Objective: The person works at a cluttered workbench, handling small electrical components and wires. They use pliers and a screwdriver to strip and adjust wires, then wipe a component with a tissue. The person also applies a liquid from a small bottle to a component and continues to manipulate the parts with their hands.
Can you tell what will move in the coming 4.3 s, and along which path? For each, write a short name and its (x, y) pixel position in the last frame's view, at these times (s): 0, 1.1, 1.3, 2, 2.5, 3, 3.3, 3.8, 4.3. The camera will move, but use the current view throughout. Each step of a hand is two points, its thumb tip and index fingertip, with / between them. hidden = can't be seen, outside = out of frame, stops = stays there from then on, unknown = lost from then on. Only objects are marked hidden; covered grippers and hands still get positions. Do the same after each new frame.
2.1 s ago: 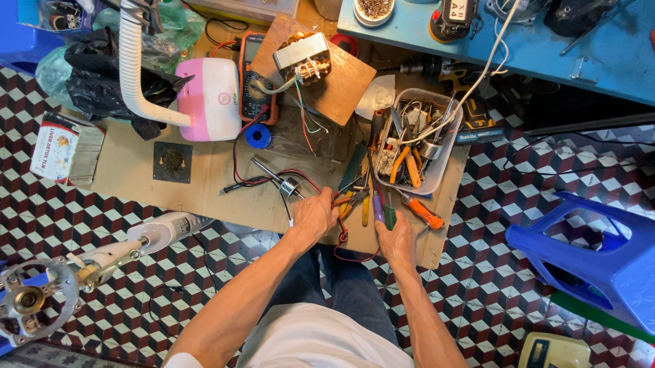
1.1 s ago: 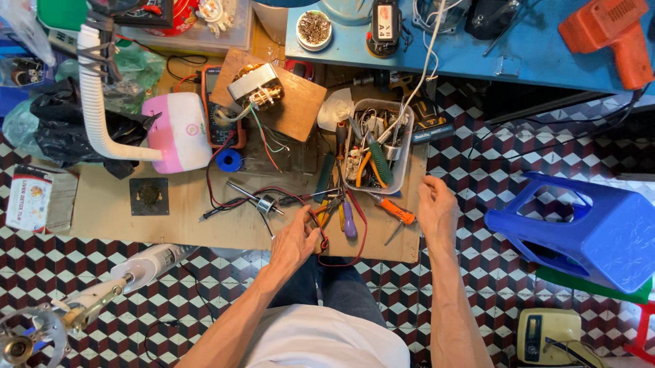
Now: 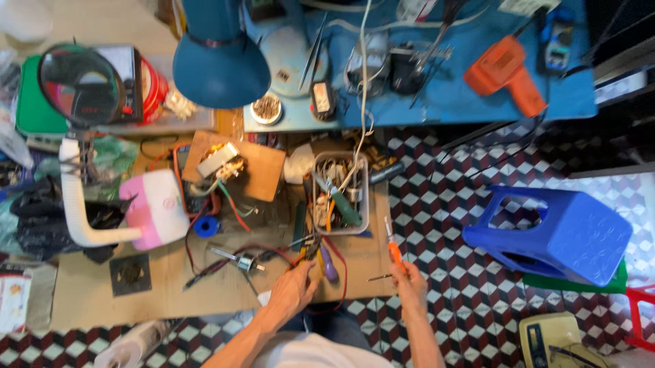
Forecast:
orange-handled T-shaped screwdriver: (395, 254) (366, 241) stops
metal tweezers: (423, 88) (423, 88) (428, 78) (350, 222) (373, 199) (395, 149) (398, 179) (361, 172) (359, 173)
pointed metal tweezers: (312, 55) (312, 55) (312, 55) (312, 55) (312, 55) (313, 35) (314, 24) hidden hidden
left hand: (315, 282)/(312, 263) (303, 259)/(298, 245) (296, 258)/(293, 246) (340, 191)/(352, 196) (371, 204)/(364, 207) (321, 51)/(317, 36) (308, 54)/(307, 53) (306, 49)/(311, 45) (320, 68)/(314, 64)
right hand: (392, 265)/(397, 261) (408, 93)/(423, 95) (420, 93)/(423, 104) (366, 244)/(366, 237) (383, 218)/(379, 217) (400, 170)/(387, 185) (399, 194)/(387, 209) (359, 198)/(365, 207) (391, 189)/(386, 179)

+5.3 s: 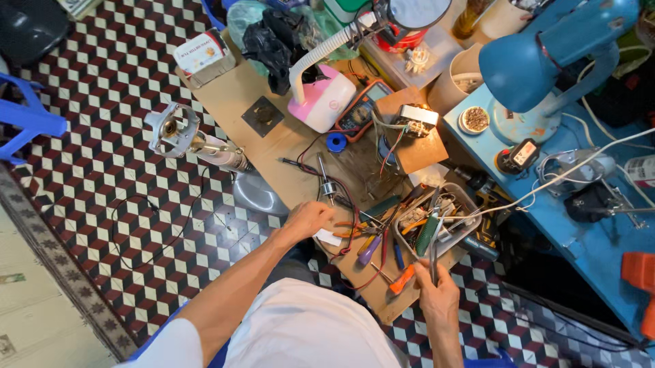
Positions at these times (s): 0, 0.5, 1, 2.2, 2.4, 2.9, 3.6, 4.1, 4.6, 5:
pointed metal tweezers: (433, 263) (372, 283) (360, 281) (407, 293) (407, 302) (393, 287) (396, 255) (400, 260) (397, 279) (416, 268)
small white tissue piece: (329, 237) (331, 245) (341, 248) (399, 245) (397, 251) (393, 233) (400, 229) (404, 238) (409, 253) (440, 248)
left hand: (332, 211)/(330, 216) (322, 239)/(318, 229) (331, 243)/(328, 241) (394, 249)/(398, 242) (395, 252)/(400, 242) (394, 234)/(394, 226) (390, 233)/(401, 226) (395, 242)/(405, 234) (404, 250)/(419, 257) (448, 259)/(453, 266)
right hand: (419, 266)/(419, 263) (359, 285)/(358, 287) (349, 279)/(351, 283) (399, 307)/(412, 287) (397, 308)/(414, 289) (396, 311)/(402, 292) (396, 274)/(395, 261) (401, 276)/(395, 274) (406, 292)/(393, 299) (426, 278)/(407, 267)

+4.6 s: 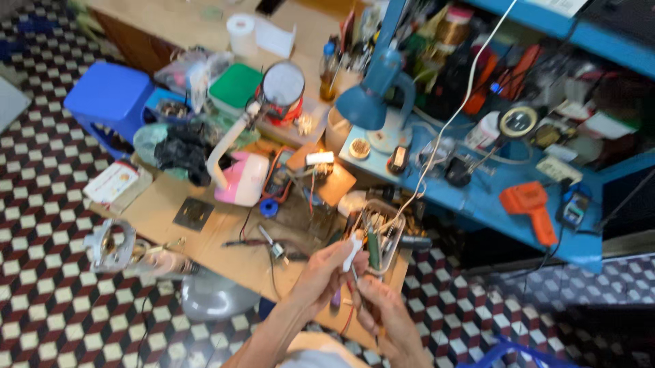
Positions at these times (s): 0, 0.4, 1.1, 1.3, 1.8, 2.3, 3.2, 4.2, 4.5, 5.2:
pointed metal tweezers: (355, 276) (370, 269) (404, 242) (398, 239) (390, 239) (399, 224) (381, 232) (373, 228) (368, 234) (395, 218)
small white tissue piece: (353, 250) (376, 239) (412, 219) (408, 218) (393, 214) (397, 206) (376, 214) (369, 208) (362, 211) (388, 192)
left hand: (346, 245)/(361, 247) (377, 235)/(385, 240) (420, 202)/(427, 210) (417, 200)/(421, 211) (409, 200)/(410, 202) (393, 190)/(402, 196) (368, 210)/(377, 211) (361, 200)/(371, 200) (357, 203)/(366, 204) (389, 183)/(393, 190)
right hand: (366, 282)/(360, 294) (380, 272)/(364, 273) (407, 250)/(399, 254) (401, 251)/(393, 256) (396, 244)/(390, 249) (405, 234)/(397, 246) (385, 242)/(389, 242) (379, 235)/(373, 247) (375, 237)/(368, 251) (393, 225)/(400, 221)

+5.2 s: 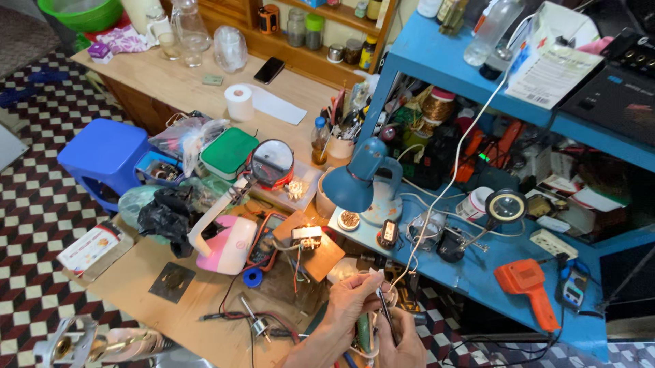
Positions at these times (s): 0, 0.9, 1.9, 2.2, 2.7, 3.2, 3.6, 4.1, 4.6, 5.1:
pointed metal tweezers: (385, 307) (398, 283) (418, 337) (427, 321) (451, 278) (339, 330) (291, 338) hidden hidden hidden
small white tissue piece: (377, 280) (394, 262) (419, 316) (422, 326) (462, 245) (335, 301) (283, 315) (306, 302) (322, 326) (334, 340)
small clear plastic bottle: (492, 34) (492, 34) (490, 42) (481, 54) (440, 248) outside outside (306, 342) outside outside
yellow bottle cap: outside outside hidden hidden (471, 201) outside outside (227, 356) outside outside
left hand: (377, 276)/(381, 281) (363, 257)/(368, 260) (504, 48)/(479, 31) (511, 30)/(485, 30) (447, 270)/(437, 225) outside outside (285, 338)/(277, 344) outside/(262, 362) outside/(286, 366)
right hand: (382, 316)/(390, 310) (399, 290)/(395, 292) (419, 323)/(417, 328) (428, 323)/(424, 329) (454, 292)/(443, 284) (354, 353)/(341, 346) (330, 353)/(318, 346) (303, 343)/(292, 335) outside/(326, 354) outside/(326, 361)

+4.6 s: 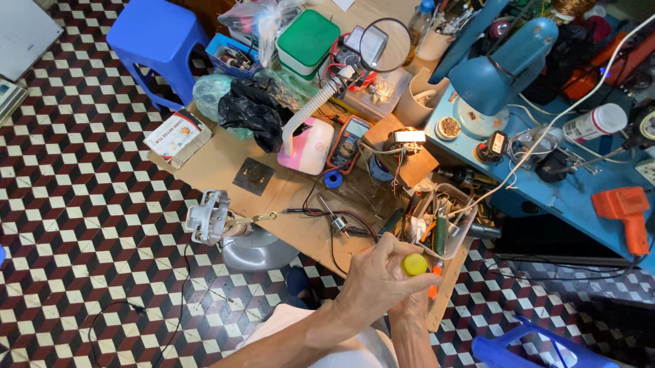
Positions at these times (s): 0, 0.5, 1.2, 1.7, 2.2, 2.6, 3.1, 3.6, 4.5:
pointed metal tweezers: hidden hidden hidden hidden hidden (487, 266) (504, 312) (510, 289) (507, 233)
small white tissue piece: (417, 228) (436, 241) (424, 245) (445, 255) (464, 244) (494, 249) (515, 298) (519, 274) (502, 212)
small clear plastic bottle: (409, 272) (426, 284) (416, 291) (424, 298) (446, 293) (474, 289) (485, 335) (491, 316) (465, 240)
yellow bottle cap: (414, 265) (431, 275) (411, 279) (430, 277) (480, 278) (478, 217) (475, 150) (476, 151) (470, 142)
left hand: (438, 281)/(414, 248) (447, 307)/(443, 253) (429, 309)/(435, 273) (445, 295)/(433, 264) (483, 299)/(489, 265) (484, 226)/(476, 206) (468, 157)/(477, 142) (471, 144)/(470, 143) (454, 257)/(453, 220)
right hand: (421, 270)/(416, 253) (442, 277)/(424, 258) (432, 278)/(421, 258) (436, 283)/(425, 274) (459, 272)/(448, 266) (487, 272)/(478, 271) (503, 321)/(488, 317) (510, 298)/(496, 294) (510, 245)/(496, 241)

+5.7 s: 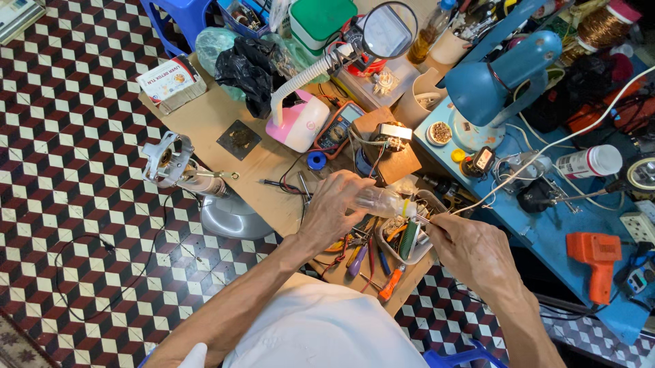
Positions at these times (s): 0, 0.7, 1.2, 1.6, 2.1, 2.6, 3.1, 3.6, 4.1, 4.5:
pointed metal tweezers: (425, 221) (395, 212) (369, 227) (362, 200) (366, 205) (342, 232) (348, 276) (353, 277) (360, 279) (353, 261)
small white tissue piece: (413, 212) (380, 200) (360, 214) (345, 189) (343, 219) (341, 245) (340, 267) (364, 258) (345, 270) (333, 259)
small clear plastic bottle: (383, 203) (353, 193) (354, 203) (331, 188) (321, 194) (306, 184) (343, 170) stops
left hand: (362, 212)/(371, 180) (352, 209)/(353, 179) (348, 214)/(355, 185) (335, 203)/(335, 175) (327, 208)/(323, 183) (316, 198)/(307, 173) (347, 182)/(342, 159) (366, 314)/(376, 285) outside (311, 306)/(310, 294)
right hand: (432, 232)/(437, 237) (401, 217)/(400, 233) (385, 226)/(389, 250) (376, 209)/(373, 228) (369, 219)/(363, 229) (322, 239)/(328, 230) (345, 277)/(352, 271) (368, 263)/(368, 266) (346, 276)/(346, 276) (335, 266)/(334, 265)

